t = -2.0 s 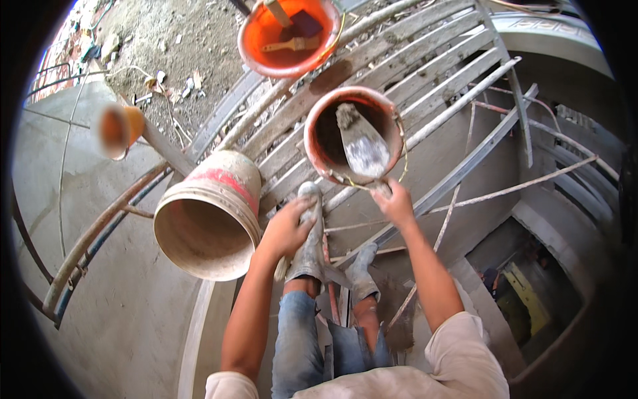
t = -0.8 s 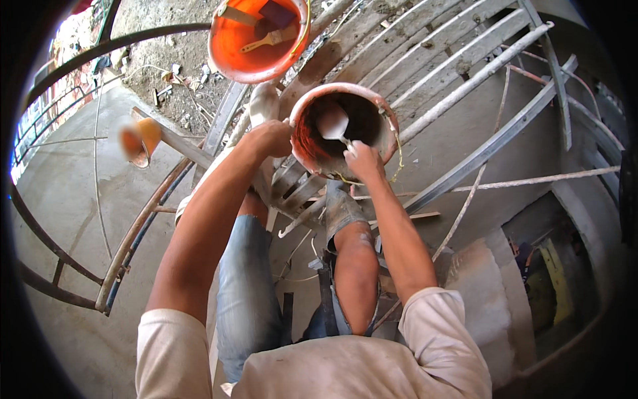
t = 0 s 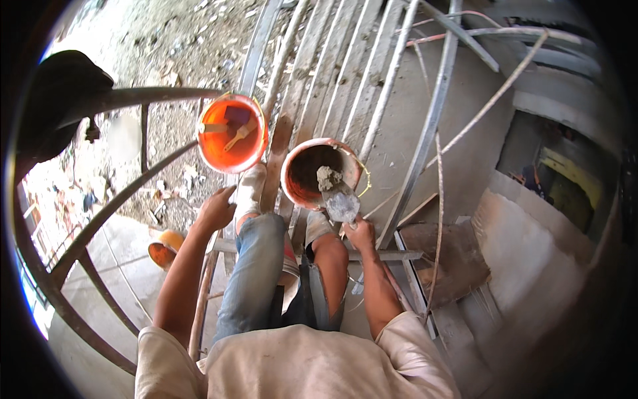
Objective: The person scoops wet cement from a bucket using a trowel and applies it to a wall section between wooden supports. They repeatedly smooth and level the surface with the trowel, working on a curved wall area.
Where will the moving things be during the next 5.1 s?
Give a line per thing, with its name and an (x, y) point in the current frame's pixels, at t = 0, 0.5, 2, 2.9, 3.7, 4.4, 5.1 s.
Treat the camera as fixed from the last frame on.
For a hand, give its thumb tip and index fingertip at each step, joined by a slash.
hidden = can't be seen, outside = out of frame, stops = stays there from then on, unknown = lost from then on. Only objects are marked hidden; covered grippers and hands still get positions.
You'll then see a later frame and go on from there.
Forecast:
large pointed trowel: (341, 202) (379, 251) hidden hidden hidden hidden hidden
left hand: (233, 205)/(234, 185) (303, 168)/(310, 151) unknown
right hand: (345, 223)/(350, 216) (362, 282)/(372, 279) unknown

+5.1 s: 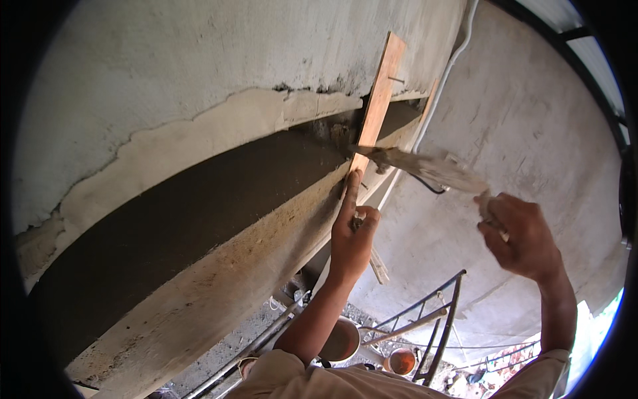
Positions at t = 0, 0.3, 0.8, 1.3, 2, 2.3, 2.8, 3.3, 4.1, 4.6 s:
large pointed trowel: (444, 173) (394, 150) (413, 172) (421, 183) (319, 360) (281, 373) (265, 383) (273, 375) (281, 354) (277, 344)
cement-stained orange bucket: hidden (257, 370) (257, 370) (257, 370) (257, 370) (257, 370) (263, 375) (274, 360) (279, 343) (280, 350)
small narrow trowel with wooden handle: (376, 263) (379, 262) (383, 260) (383, 262) (224, 394) outside outside (250, 387) (273, 377) (272, 382)
left hand: (376, 215)/(355, 176) (376, 211)/(352, 174) (378, 213)/(353, 174) (380, 214)/(357, 173) (249, 382)/(243, 384) outside/(230, 397) (241, 386)/(236, 388) (258, 374)/(255, 376) (270, 361)/(269, 362) (271, 366)/(271, 368)
right hand: (485, 230)/(491, 221) (442, 215)/(452, 214) (440, 227)/(427, 244) (443, 236)/(449, 271) (328, 368)/(330, 365) (299, 385)/(299, 385) (276, 389)/(276, 390) (289, 380)/(286, 377) (289, 365)/(291, 361) (284, 353)/(283, 351)

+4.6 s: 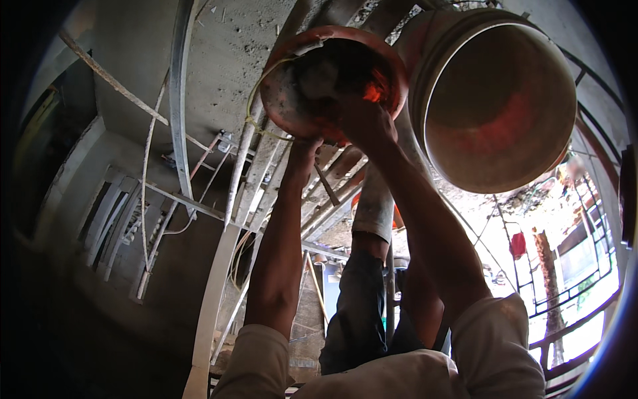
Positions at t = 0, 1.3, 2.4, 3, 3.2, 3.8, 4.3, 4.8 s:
cement-stained orange bucket: (334, 85) (303, 271) (303, 271) (303, 271) (303, 271) (303, 271) (303, 271) hidden

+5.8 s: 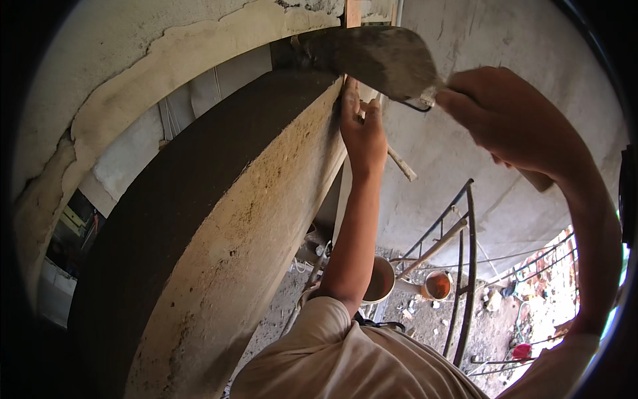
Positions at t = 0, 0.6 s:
left hand: (373, 104)/(352, 80) (375, 105)/(364, 85)
right hand: (446, 102)/(461, 115) (438, 126)/(446, 108)

